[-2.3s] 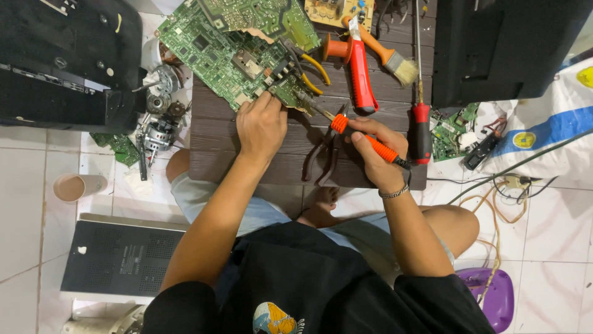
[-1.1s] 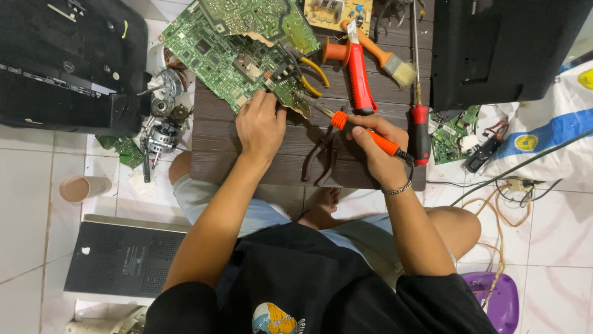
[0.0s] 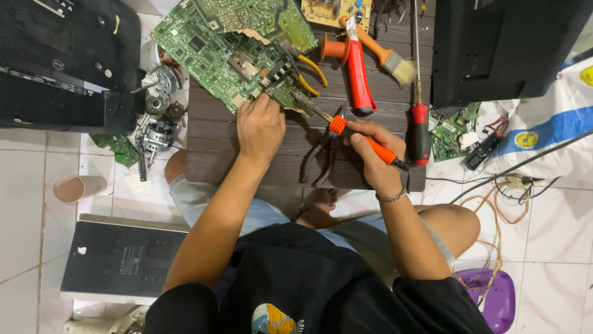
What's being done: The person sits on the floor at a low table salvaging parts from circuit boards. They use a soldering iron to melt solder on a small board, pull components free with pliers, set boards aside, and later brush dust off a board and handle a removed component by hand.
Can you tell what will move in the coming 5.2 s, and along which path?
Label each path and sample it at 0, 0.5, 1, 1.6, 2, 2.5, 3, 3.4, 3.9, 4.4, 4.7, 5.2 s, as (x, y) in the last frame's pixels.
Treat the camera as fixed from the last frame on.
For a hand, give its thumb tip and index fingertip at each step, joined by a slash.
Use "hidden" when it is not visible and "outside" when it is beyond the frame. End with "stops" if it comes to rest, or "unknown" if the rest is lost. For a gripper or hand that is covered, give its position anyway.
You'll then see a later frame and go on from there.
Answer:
left hand: (274, 107)/(278, 110) (280, 108)/(280, 113) (278, 106)/(277, 110) (280, 101)/(277, 107) (282, 103)/(279, 106) (274, 106)/(278, 101) (268, 104)/(270, 101) (273, 105)/(269, 114) (265, 106)/(264, 109) stops

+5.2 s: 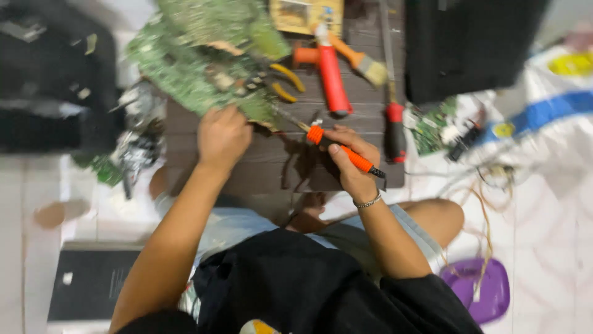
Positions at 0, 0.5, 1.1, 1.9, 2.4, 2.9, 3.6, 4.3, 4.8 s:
orange soldering iron: (328, 142) (451, 111) hidden hidden hidden hidden hidden hidden hidden
small green circuit board piece: (258, 109) (258, 102) (259, 109) (259, 109) (251, 67) (259, 70) (258, 66) stops
red utility knife: (331, 72) (331, 72) (331, 72) (331, 72) (332, 71) (304, 88) (304, 92) (305, 89) (314, 91)
left hand: (241, 119)/(239, 122) (245, 112)/(243, 112) (246, 118)/(242, 118) (251, 115)/(246, 110) (249, 80)/(245, 75) (250, 77)/(248, 77) (246, 76)/(241, 60) (245, 75)/(244, 61) (247, 72)/(246, 62)
right hand: (334, 145)/(330, 135) (459, 114)/(456, 116) (450, 109)/(443, 108) (353, 78)/(357, 88) (330, 95)/(334, 77) (314, 105)/(315, 86) (311, 106)/(308, 87) (315, 103)/(313, 85) (320, 98)/(323, 82)

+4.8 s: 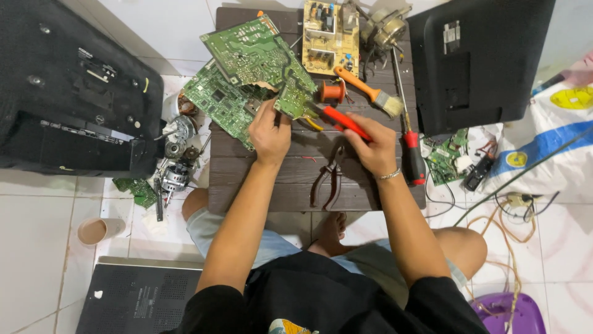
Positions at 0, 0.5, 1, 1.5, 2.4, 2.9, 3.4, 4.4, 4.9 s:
small green circuit board piece: (293, 98) (291, 96) (297, 99) (344, 125) (297, 104) (308, 111) (306, 112) (301, 107) (296, 104)
red utility knife: (341, 120) (349, 112) (360, 98) (361, 98) (339, 119) (343, 128) (342, 125) stops
left hand: (285, 103)/(286, 95) (277, 104)/(278, 92) (287, 102)/(288, 96) (323, 127)/(334, 119) (264, 100)/(292, 99) (280, 100)/(305, 111) (279, 104)/(301, 117) (284, 102)/(294, 122) (275, 100)/(290, 119)
right hand: (346, 126)/(349, 113) (353, 123)/(355, 112) (367, 117)/(366, 108) (364, 113)/(362, 106) (339, 132)/(345, 113) (337, 140)/(340, 123) (336, 134)/(342, 117) (354, 121)/(351, 125) (339, 124)/(350, 127)

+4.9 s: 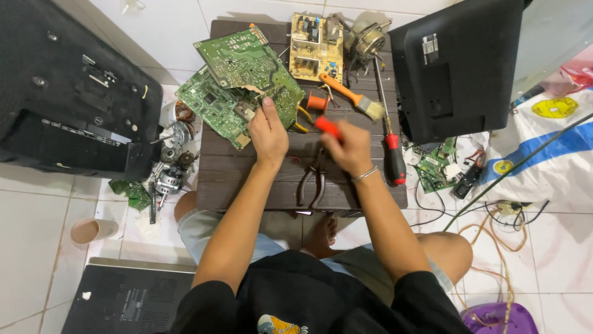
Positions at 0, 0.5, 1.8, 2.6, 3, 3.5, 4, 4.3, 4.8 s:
small green circuit board piece: (282, 108) (283, 108) (275, 111) (263, 108) (274, 109) stops
red utility knife: (330, 128) (320, 130) (327, 125) (330, 113) (317, 126) (319, 122) (312, 124) (311, 126) (305, 129)
left hand: (261, 103)/(277, 121) (264, 104)/(277, 121) (261, 109)/(262, 100) (245, 111)/(249, 117) (254, 101)/(270, 123) (253, 99)/(268, 121) (255, 101)/(270, 122) (253, 99)/(268, 122) (246, 93)/(261, 122)
right hand: (323, 127)/(334, 130) (319, 132)/(331, 133) (333, 142)/(341, 125) (330, 131)/(336, 121) (322, 131)/(327, 122) (323, 128)/(326, 120) (313, 132)/(318, 124) (312, 135)/(315, 125) (311, 139)/(311, 121)

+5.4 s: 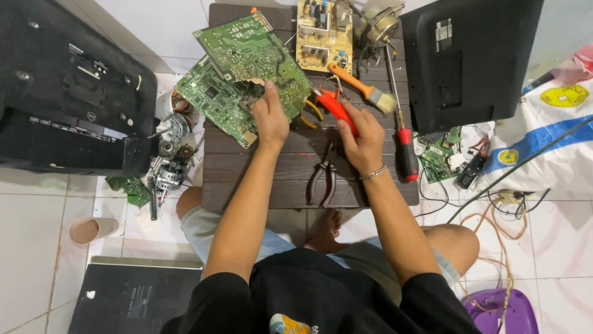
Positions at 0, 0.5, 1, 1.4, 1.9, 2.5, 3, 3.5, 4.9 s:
red utility knife: (335, 109) (349, 99) (366, 115) (328, 113) (332, 112) (327, 119) (332, 105) (335, 105) (331, 116)
left hand: (269, 86)/(280, 115) (293, 104)/(294, 99) (290, 111)/(287, 109) (292, 117)/(284, 110) (290, 115)/(285, 108) (286, 118)/(282, 123) (285, 115)/(282, 122) (284, 115)/(281, 121) (285, 114)/(291, 123)
right hand: (339, 120)/(341, 101) (351, 118)/(357, 103) (366, 108)/(365, 106) (342, 126)/(342, 111) (337, 124)/(342, 110) (333, 125)/(340, 114) (339, 119)/(344, 109) (346, 116)/(349, 108) (347, 123)/(352, 113)

